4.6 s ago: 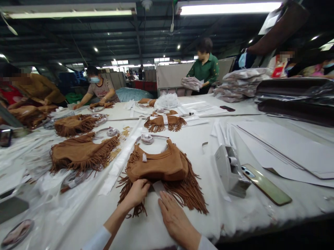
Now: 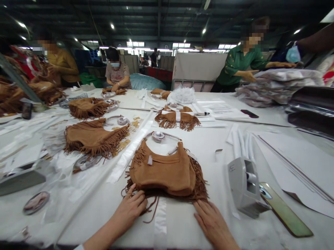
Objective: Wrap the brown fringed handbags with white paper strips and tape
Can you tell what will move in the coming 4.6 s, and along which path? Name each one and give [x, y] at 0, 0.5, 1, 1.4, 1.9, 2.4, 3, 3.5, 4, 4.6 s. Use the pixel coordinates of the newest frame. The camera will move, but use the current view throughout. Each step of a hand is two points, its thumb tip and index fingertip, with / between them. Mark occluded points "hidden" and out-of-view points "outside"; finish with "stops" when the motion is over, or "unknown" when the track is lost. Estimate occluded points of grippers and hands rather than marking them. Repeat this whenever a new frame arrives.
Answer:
left hand: [141, 206]/[148, 203] [150, 207]/[150, 199] [148, 196]/[149, 196] [190, 177]/[187, 177] [191, 173]/[184, 177] [181, 180]/[186, 175] [180, 183]/[187, 180] [171, 161]/[173, 162] [136, 165]/[137, 173] [135, 161]/[139, 166]
right hand: [196, 213]/[192, 202] [199, 206]/[201, 197] [213, 202]/[208, 200] [197, 180]/[196, 188] [186, 178]/[195, 188] [201, 180]/[200, 190] [202, 174]/[196, 175] [182, 186]/[184, 181] [183, 187]/[185, 184] [193, 177]/[198, 186]

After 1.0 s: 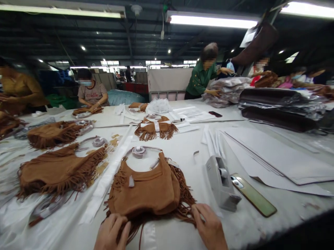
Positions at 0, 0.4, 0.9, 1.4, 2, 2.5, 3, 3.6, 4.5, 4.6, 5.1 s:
brown fringed suede handbag: [145, 193] [147, 191] [146, 188] [149, 190] [150, 188] [150, 185] [147, 185] [149, 190] [144, 185] [145, 185] [147, 190]
left hand: [127, 222]/[130, 221] [171, 186]/[168, 186] [170, 181]/[166, 187] [164, 191]/[168, 184] [165, 195]/[171, 189] [150, 174]/[153, 175] [112, 189]/[116, 197] [112, 184]/[119, 188] [147, 218]/[145, 199] [150, 222]/[148, 201] [147, 213]/[146, 212]
right hand: [192, 206]/[190, 205] [177, 187]/[178, 195] [168, 188]/[177, 196] [182, 185]/[183, 197] [180, 180]/[176, 181] [165, 197]/[167, 192] [165, 199]/[168, 194] [175, 184]/[180, 193] [161, 209]/[157, 195] [159, 215]/[156, 201] [163, 214]/[166, 207]

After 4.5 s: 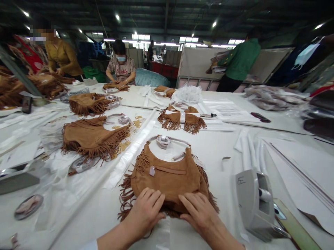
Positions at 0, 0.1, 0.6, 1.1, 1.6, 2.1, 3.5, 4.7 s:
brown fringed suede handbag: [167, 181] [167, 180] [166, 186] [169, 188] [168, 189] [169, 188] [169, 198] [169, 197]
left hand: [165, 214]/[166, 195] [167, 218]/[168, 197] [163, 206]/[163, 205] [167, 200]/[160, 197] [161, 222]/[165, 206] [160, 206]/[161, 203] [154, 185]/[148, 188] [155, 202]/[168, 195]
right hand: [182, 212]/[180, 197] [177, 215]/[177, 201] [180, 214]/[185, 209] [186, 205]/[187, 197] [179, 228]/[170, 206] [182, 209]/[175, 211] [185, 191]/[188, 199] [179, 206]/[171, 186]

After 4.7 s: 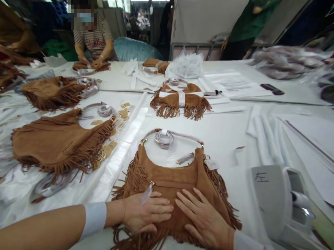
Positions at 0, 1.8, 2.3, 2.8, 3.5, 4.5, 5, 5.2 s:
brown fringed suede handbag: [172, 194] [170, 182] [170, 182] [170, 182] [170, 182] [171, 192] stops
folded white paper strip: hidden [321, 155] [249, 179] [162, 208] [172, 213] [174, 206] [176, 205] [137, 199]
right hand: [187, 226]/[175, 202] [316, 154]/[318, 160] unknown

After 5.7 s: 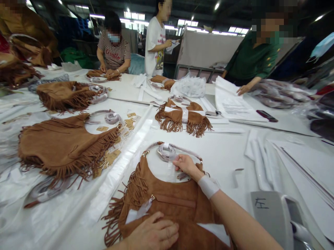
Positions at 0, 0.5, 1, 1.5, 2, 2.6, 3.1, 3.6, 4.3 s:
brown fringed suede handbag: [172, 210] [169, 212] [169, 207] [169, 198] [169, 200] [170, 197] [172, 168] [170, 191] [169, 194]
long translucent white paper strip: [172, 167] [172, 162] [177, 167] [170, 208] [172, 203] [171, 206] [172, 208] [173, 210] [171, 213]
left hand: [173, 246]/[180, 237] [171, 247]/[180, 236] outside/[181, 240] outside/[174, 244] [163, 249]/[175, 238] outside/[177, 248] [162, 193]/[181, 191] outside/[178, 248] outside/[176, 249]
right hand: [173, 160]/[175, 163] [175, 155]/[176, 157] [181, 157]/[180, 157] [182, 247]/[168, 238] outside/[167, 248] outside unknown

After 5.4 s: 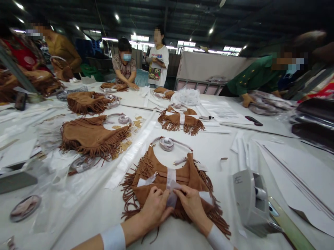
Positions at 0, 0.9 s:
long translucent white paper strip: [171, 186] [171, 176]
left hand: [169, 207]/[171, 194] [170, 194]/[176, 187]
right hand: [175, 189]/[174, 193] [174, 178]/[173, 183]

